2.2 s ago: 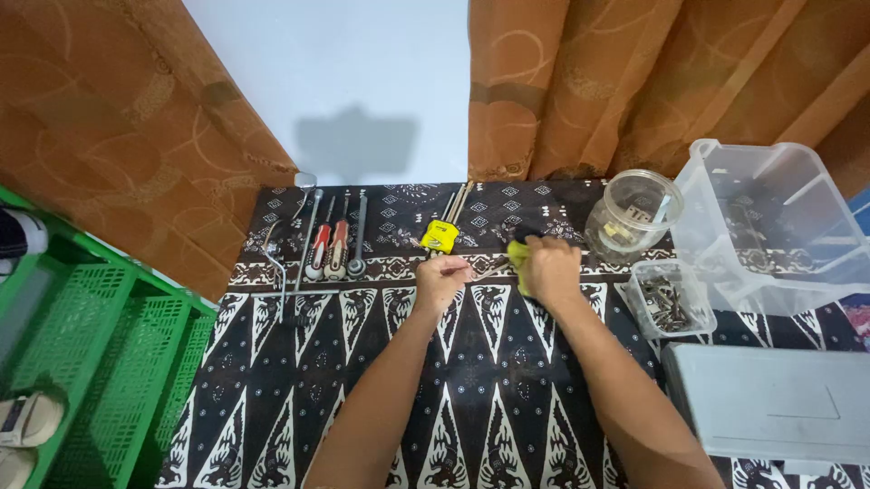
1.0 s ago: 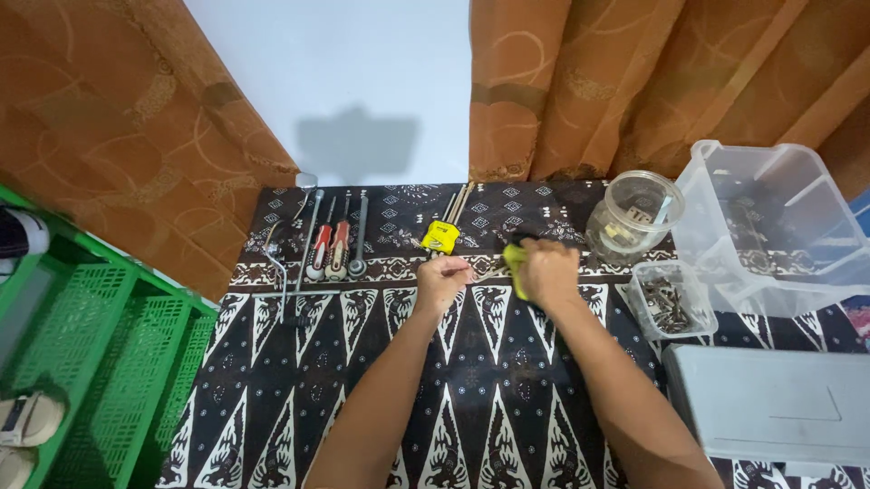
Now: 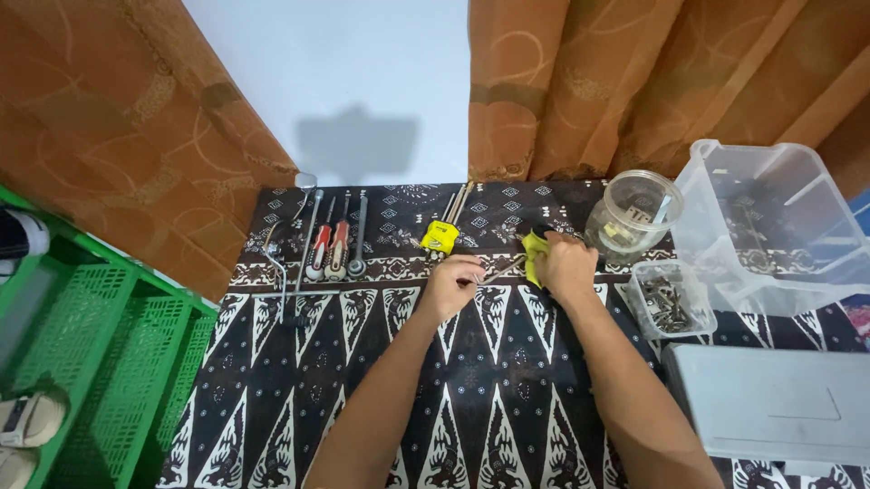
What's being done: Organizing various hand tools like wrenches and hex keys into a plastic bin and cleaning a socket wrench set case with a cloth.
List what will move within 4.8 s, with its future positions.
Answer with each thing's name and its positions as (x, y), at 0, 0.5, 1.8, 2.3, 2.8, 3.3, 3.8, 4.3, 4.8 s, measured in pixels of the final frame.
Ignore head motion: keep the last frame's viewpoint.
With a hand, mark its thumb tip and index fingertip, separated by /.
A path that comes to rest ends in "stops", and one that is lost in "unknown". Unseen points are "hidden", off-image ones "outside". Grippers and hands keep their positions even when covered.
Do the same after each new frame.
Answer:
yellow cloth with black trim: (534, 257) (491, 283) (484, 273) (530, 255) (472, 269) (470, 278) (556, 265) stops
long silver hex key: (502, 268) (507, 260) hidden (495, 268) (496, 265) (496, 261) (496, 257) (505, 223) (496, 226)
left hand: (473, 283)/(482, 275) (472, 282)/(478, 276) (472, 269)/(479, 264) (466, 263)/(470, 266) (452, 253)/(464, 265) (447, 249)/(462, 260) (484, 266)/(490, 258) (437, 237)/(438, 235) (440, 230)/(423, 223)
right hand: (540, 254)/(546, 234) (496, 278)/(498, 256) (490, 268)/(491, 243) (539, 255)/(541, 236) (481, 275)/(476, 250) (487, 289)/(474, 270) (503, 250)/(510, 261) (508, 248)/(496, 257) (502, 250)/(491, 253)

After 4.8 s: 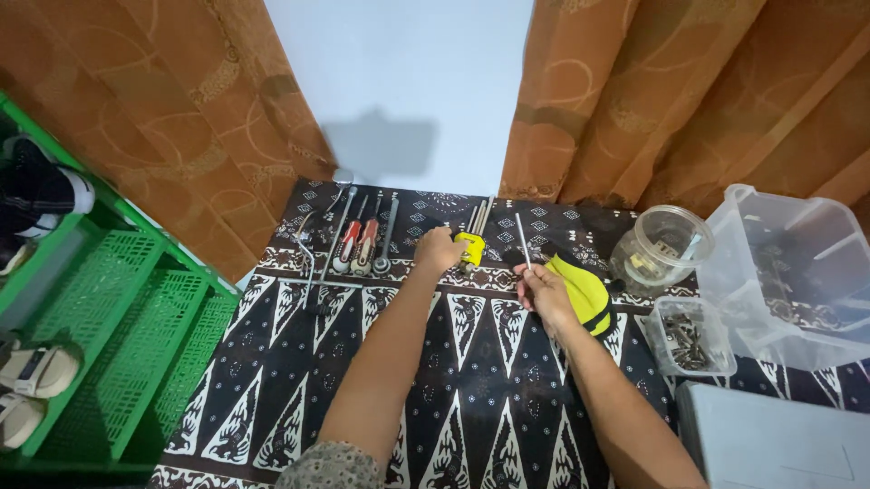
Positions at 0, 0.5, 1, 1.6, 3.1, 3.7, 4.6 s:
long silver hex key: (523, 246) (524, 246) (527, 245) (496, 275) (492, 280) (480, 274) (481, 269)
left hand: (466, 242)/(450, 234) (495, 253)/(463, 246) (498, 254)/(466, 253) (473, 247)/(469, 241) (462, 242)/(463, 238) (467, 245)/(468, 238) (469, 247)/(468, 239)
right hand: (527, 271)/(515, 272) (525, 271)/(513, 272) (528, 269)/(519, 274) (529, 292)/(518, 298) (514, 302)/(511, 311) (496, 299)/(495, 308) (508, 288)/(500, 295)

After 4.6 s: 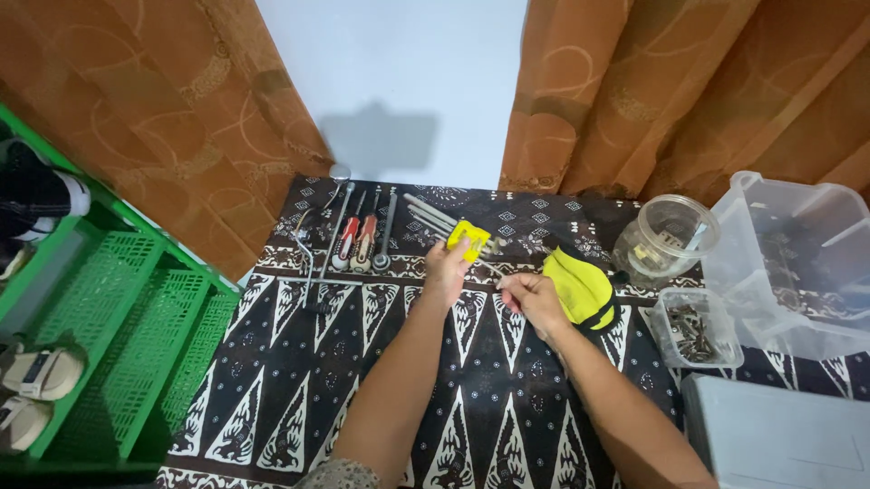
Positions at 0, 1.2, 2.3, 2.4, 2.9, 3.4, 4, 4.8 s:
long silver hex key: (478, 264) (465, 253) stops
hex key set in yellow holder: (466, 239) (487, 247) stops
left hand: (466, 241)/(465, 233) (487, 250)/(483, 238) (487, 250)/(482, 237) (488, 250)/(482, 238) (490, 250)/(483, 237) (492, 250)/(487, 237) (496, 252)/(490, 239) (488, 247)/(484, 237)
right hand: (506, 281)/(498, 288) (499, 276)/(496, 274) (533, 252)/(519, 251) (526, 254)/(515, 253) (521, 259)/(523, 252) (507, 275)/(521, 248) (506, 279)/(515, 256) (507, 273)/(509, 256)

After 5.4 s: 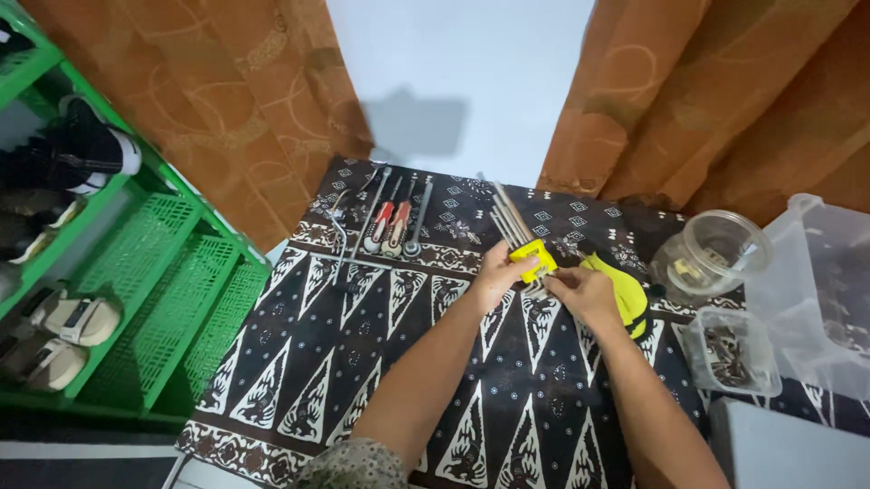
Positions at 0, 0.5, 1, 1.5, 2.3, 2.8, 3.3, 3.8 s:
hex key set in yellow holder: (530, 258) (560, 270) (571, 279) (576, 283) (531, 266) stops
large clear plastic bin: (820, 296) (820, 296) (820, 296) (862, 298) outside (573, 153) (507, 186) (480, 218)
left hand: (534, 261)/(533, 247) (541, 274)/(532, 239) (542, 271)/(526, 242) (540, 273)/(532, 251) (531, 254)/(524, 240) (470, 180)/(462, 155) (450, 186)/(428, 165) (425, 179)/(424, 170)
right hand: (547, 279)/(554, 278) (556, 284)/(558, 280) (634, 253)/(649, 232) (783, 288)/(805, 276) (847, 259)/(866, 243) (546, 253)/(537, 203) (477, 247)/(475, 214) (581, 195)/(588, 181)

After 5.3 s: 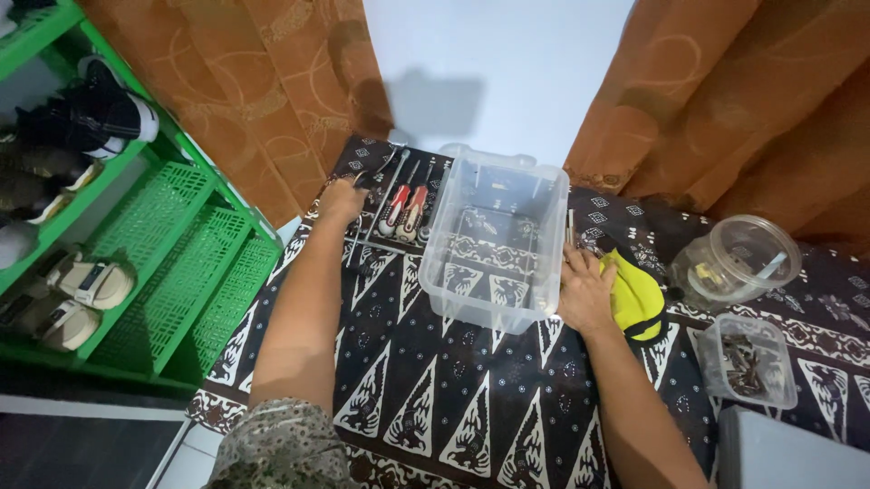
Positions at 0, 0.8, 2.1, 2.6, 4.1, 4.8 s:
bent metal speed wrench: (340, 198) (387, 152) (479, 239) (476, 247) (453, 263) (453, 263)
metal T-handle socket wrench: (383, 200) (383, 200) (383, 200) (383, 200) (378, 193) (362, 160)
left hand: (365, 190)/(354, 187) (381, 156)/(378, 156) (467, 234)/(460, 236) (472, 233)/(468, 232) (362, 207)/(362, 204) (358, 201)/(357, 198)

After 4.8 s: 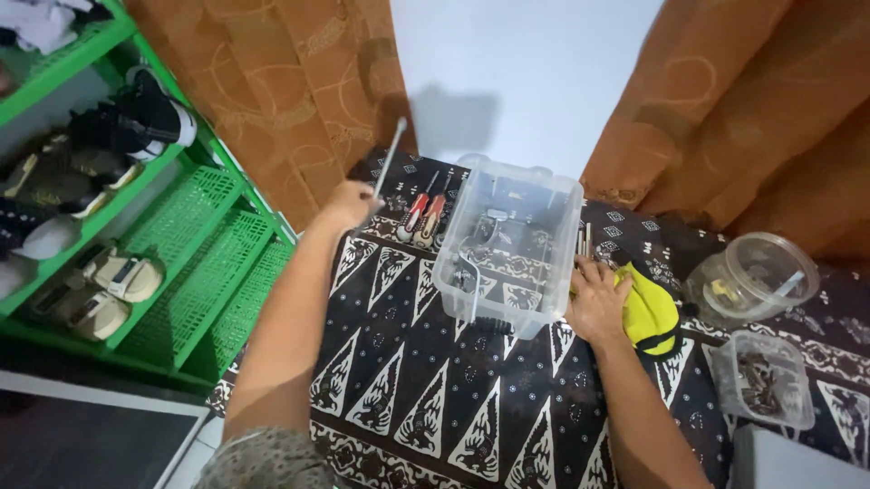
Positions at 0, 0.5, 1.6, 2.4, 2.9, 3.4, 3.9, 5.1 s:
metal T-handle socket wrench: (385, 167) (553, 165) (520, 232) (500, 232) (504, 233) (513, 236) (516, 235) (521, 235)
left hand: (378, 207)/(377, 204) (530, 223)/(528, 225) (496, 270)/(487, 265) (490, 248)/(488, 254) (493, 246)/(495, 241) (496, 259)/(495, 259) (491, 270)/(493, 260) (518, 252)/(511, 240)

